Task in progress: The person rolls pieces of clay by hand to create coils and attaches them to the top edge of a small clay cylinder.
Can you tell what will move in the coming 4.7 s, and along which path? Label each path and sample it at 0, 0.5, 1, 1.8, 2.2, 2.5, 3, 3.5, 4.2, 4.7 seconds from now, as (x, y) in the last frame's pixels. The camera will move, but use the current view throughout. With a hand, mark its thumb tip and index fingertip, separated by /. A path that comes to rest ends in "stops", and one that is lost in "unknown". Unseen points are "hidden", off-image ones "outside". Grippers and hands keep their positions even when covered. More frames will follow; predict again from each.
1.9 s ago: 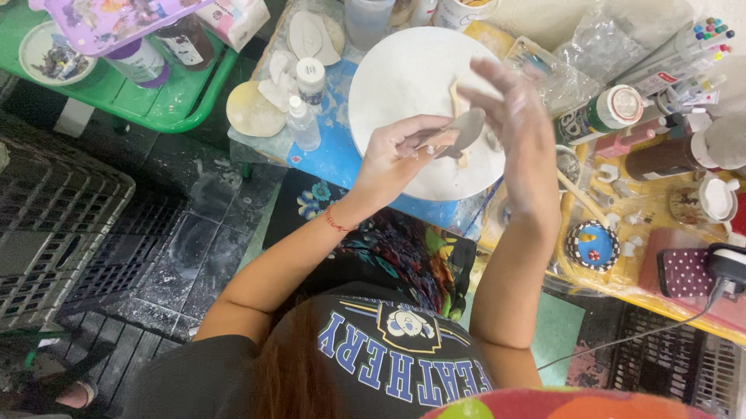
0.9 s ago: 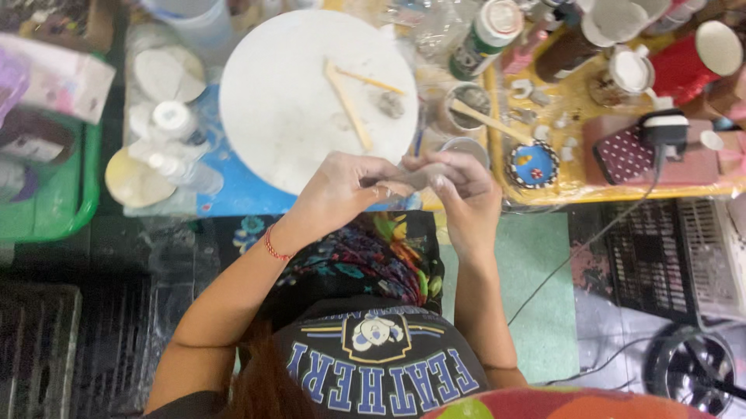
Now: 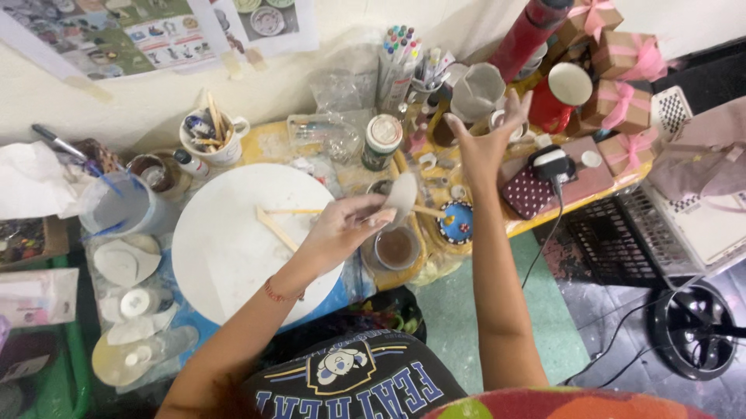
flat oval gray clay slab: (400, 199) (303, 227) (211, 252) (237, 284) (244, 289) (240, 290) (235, 286) (228, 280) (232, 264) (221, 265)
small gray clay cylinder cup: (478, 93) (477, 108) (336, 204) (207, 263) (202, 267) (202, 267) (207, 267) (204, 263) (212, 249) (205, 248)
left hand: (386, 224)/(391, 206) (296, 248)/(303, 233) (215, 282)/(208, 259) (226, 305)/(224, 281) (212, 315)/(213, 288) (200, 317)/(203, 290) (196, 308)/(198, 284) (194, 296)/(197, 283) (197, 265)/(197, 265) (193, 273)/(205, 250)
right hand: (451, 120)/(531, 96) (452, 119)/(510, 101) (333, 236)/(351, 181) (252, 303)/(239, 249) (272, 293)/(259, 279) (275, 295)/(259, 279) (269, 284)/(252, 269) (257, 276)/(242, 264) (247, 255)/(235, 245) (262, 250)/(236, 232)

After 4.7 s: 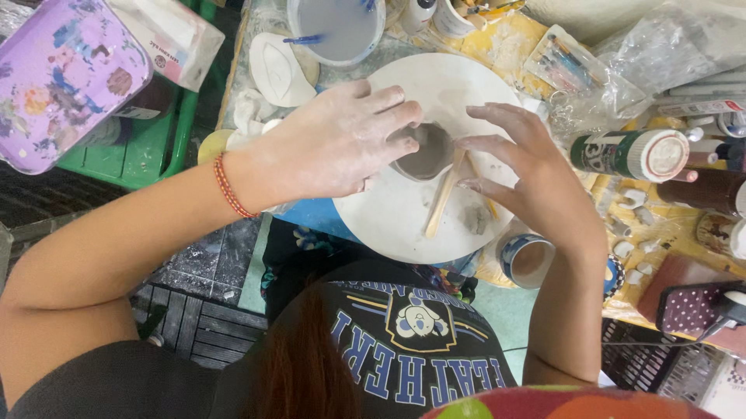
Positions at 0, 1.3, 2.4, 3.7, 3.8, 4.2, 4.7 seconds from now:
small gray clay cylinder cup: (422, 151) (422, 149) (436, 141) (435, 166) (435, 166) (435, 158) (423, 168)
left hand: (378, 161)/(408, 143) (393, 140)/(383, 142) (407, 171)/(409, 155) (401, 203)/(426, 162) (404, 183)/(438, 137) (441, 143)/(459, 141) (420, 145)/(435, 126)
right hand: (463, 187)/(456, 148) (457, 173)/(448, 153) (444, 183)/(450, 159) (440, 230)/(512, 164) (425, 234)/(507, 164) (415, 227)/(483, 160) (411, 222)/(497, 144)

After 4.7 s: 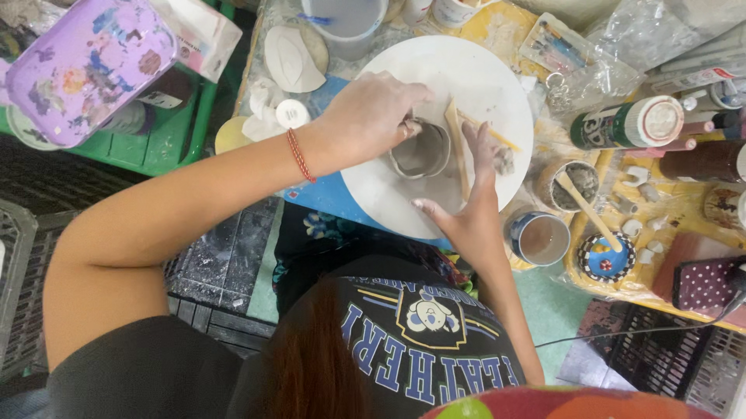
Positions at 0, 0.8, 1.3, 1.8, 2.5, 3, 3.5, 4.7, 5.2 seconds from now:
flat oval gray clay slab: hidden (446, 150) (447, 162) (450, 167) (449, 164) (451, 163) (449, 160) (454, 158) (459, 163)
small gray clay cylinder cup: (420, 150) (426, 168) (431, 181) stops
round white turntable: (432, 137) (435, 149) stops
left hand: (416, 128)/(430, 108) (426, 149)/(438, 141) (421, 172)/(441, 138) (425, 183)/(450, 137) (425, 176)/(451, 152) (428, 169)/(448, 148) (420, 169)/(440, 148) (434, 162)/(461, 128) (433, 167)/(466, 135)
right hand: (411, 204)/(489, 120) (443, 175)/(458, 146) (450, 191)/(465, 162) (459, 203)/(470, 181) (467, 196)/(472, 178) (470, 190)/(473, 174) (484, 169)/(479, 153) (477, 172)/(480, 159) (474, 179)/(477, 164)

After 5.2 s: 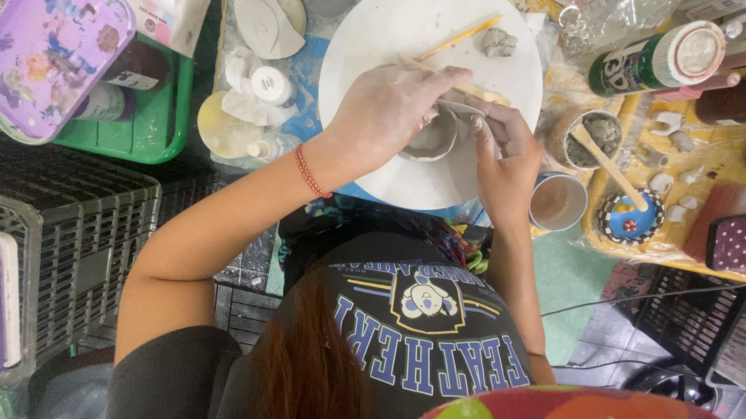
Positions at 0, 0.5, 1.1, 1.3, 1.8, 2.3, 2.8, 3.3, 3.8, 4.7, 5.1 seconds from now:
flat oval gray clay slab: (458, 107) (467, 120) (466, 128) hidden hidden hidden hidden hidden hidden hidden hidden
small gray clay cylinder cup: (429, 133) (435, 132) (431, 132) (432, 133) (427, 134) (418, 136) (422, 126) (411, 131) (415, 134) (416, 136) (419, 141)
left hand: (429, 113)/(463, 71) (452, 106)/(492, 81) (460, 108)/(456, 110) (459, 101)/(456, 102) (463, 123)/(454, 123) (454, 130)/(444, 131) (400, 125)/(421, 44) (391, 141)/(378, 81) (409, 123)/(401, 55) (405, 123)/(404, 37) (419, 129)/(387, 30)
right hand: (476, 124)/(479, 107) (474, 130)/(479, 115) (475, 141)/(477, 120) (469, 156)/(473, 133) (486, 159)/(497, 135) (485, 164)/(505, 138) (414, 191)/(476, 106) (396, 171)/(441, 98) (394, 168)/(441, 102) (389, 171)/(440, 100) (395, 168)/(441, 103)

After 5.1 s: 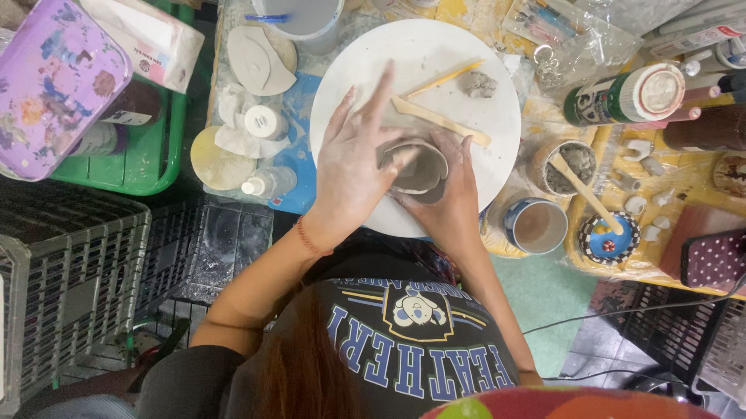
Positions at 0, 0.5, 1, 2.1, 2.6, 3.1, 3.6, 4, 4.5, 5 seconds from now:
small gray clay cylinder cup: (416, 169) (476, 172) (684, 116) (691, 77) stops
gray clay lump: (477, 85) (477, 85) (477, 85) (477, 85) (477, 85) (487, 102) (470, 158) (514, 156) hidden hidden
small gray clay ball: hidden hidden hidden hidden hidden hidden hidden (459, 134) (438, 126) (447, 126)
left hand: (416, 157)/(387, 69) (439, 151)/(454, 99) (642, 64)/(690, 63) (661, 29)/outside (439, 70)/(457, 40) (441, 84)/(447, 76) (472, 135)/(477, 151) (456, 114)/(464, 147) (436, 99)/(433, 134) (452, 126)/(474, 110)
right hand: (392, 191)/(436, 131) (429, 193)/(507, 136) (581, 137)/outside (642, 115)/outside (518, 143)/(541, 111) (479, 117)/(502, 87) (466, 166)/(473, 145) (540, 144)/(519, 148) (529, 91)/(517, 98) (503, 74)/(513, 41)

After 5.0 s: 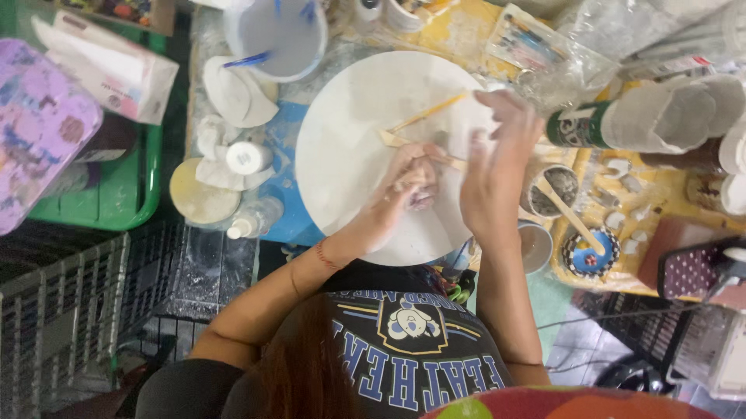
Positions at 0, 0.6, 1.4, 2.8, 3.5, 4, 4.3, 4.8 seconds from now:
small gray clay ball: (417, 177) hidden hidden (500, 257) (453, 250) (462, 246) (462, 247) (457, 242)
left hand: (421, 179)/(443, 160) (380, 152)/(414, 92) (423, 165)/(477, 130) (482, 192)/(538, 176) (465, 196)/(529, 180) (498, 204)/(543, 183) (491, 201)/(543, 178) (488, 197)/(510, 165)
right hand: (466, 134)/(475, 98) (399, 185)/(417, 94) (395, 198)/(442, 128) (494, 272)/(516, 254) (461, 248)/(462, 212) (447, 245)/(461, 205) (450, 249)/(461, 212) (459, 262)/(471, 209)

